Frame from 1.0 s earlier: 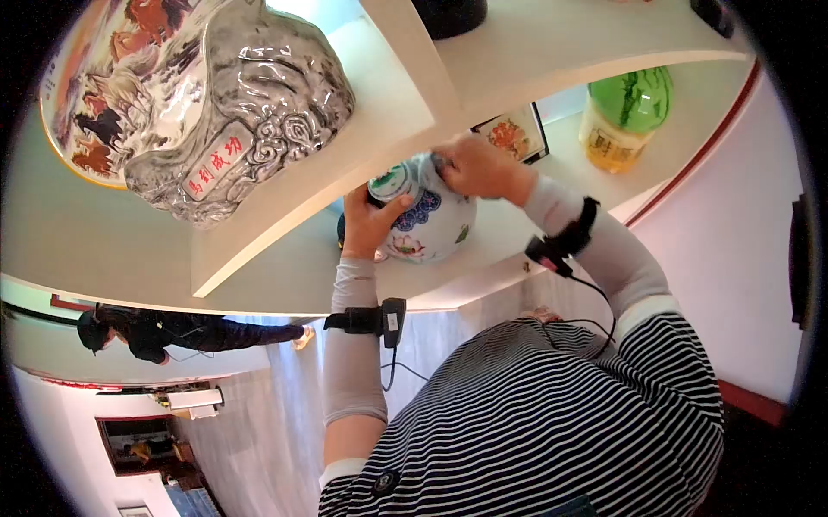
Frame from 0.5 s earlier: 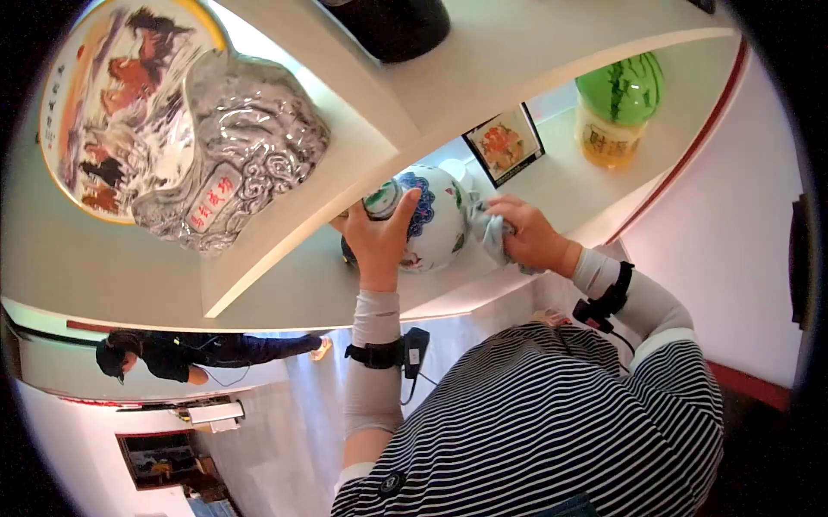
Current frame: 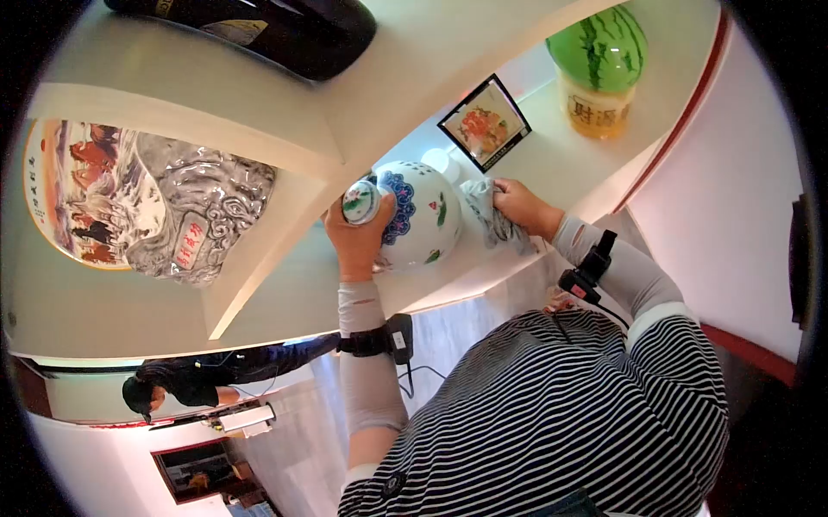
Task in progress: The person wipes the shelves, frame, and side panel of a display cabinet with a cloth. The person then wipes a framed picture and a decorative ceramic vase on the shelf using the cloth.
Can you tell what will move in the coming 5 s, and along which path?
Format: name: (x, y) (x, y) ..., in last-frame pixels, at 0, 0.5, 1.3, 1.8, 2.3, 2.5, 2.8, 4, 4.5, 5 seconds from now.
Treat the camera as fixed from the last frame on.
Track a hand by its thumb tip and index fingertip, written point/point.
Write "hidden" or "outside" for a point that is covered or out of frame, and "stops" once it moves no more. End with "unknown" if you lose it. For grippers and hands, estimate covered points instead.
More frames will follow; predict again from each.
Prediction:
grey cleaning cloth: (489, 213) (448, 185) (469, 181) (409, 160) (410, 169) (454, 179) (459, 206) (453, 162) (475, 215) (476, 226)
right hand: (485, 194)/(474, 196) (459, 177)/(448, 164) (455, 177)/(448, 179) (419, 191)/(417, 180) (418, 179)/(418, 167) (426, 170)/(432, 166) (461, 222)/(451, 205) (404, 154)/(407, 153) (462, 204)/(453, 199) (463, 206)/(451, 212)

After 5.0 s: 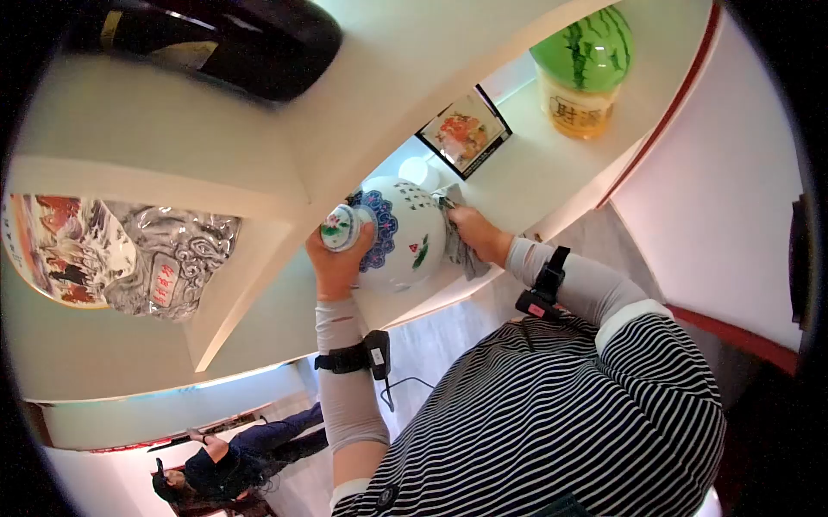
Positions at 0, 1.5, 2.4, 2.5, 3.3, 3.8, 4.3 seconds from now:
grey cleaning cloth: (459, 235) (404, 280) (427, 262) (420, 271) (376, 287) (428, 314) (382, 399)
white ceramic vase with blue floral pattern: (391, 234) (376, 224) (384, 237) (386, 240) (378, 224) (384, 252) (327, 376)
left hand: (371, 223)/(345, 204) (367, 211)/(332, 198) (370, 210)/(345, 190) (366, 219)/(354, 187) (366, 215)/(354, 186) (366, 234)/(340, 204) (358, 395)/(293, 384)
right hand: (445, 216)/(433, 222) (420, 282)/(397, 270) (440, 258)/(424, 258) (438, 264)/(421, 264) (397, 286)/(379, 281) (444, 307)/(420, 303) (408, 379)/(351, 394)

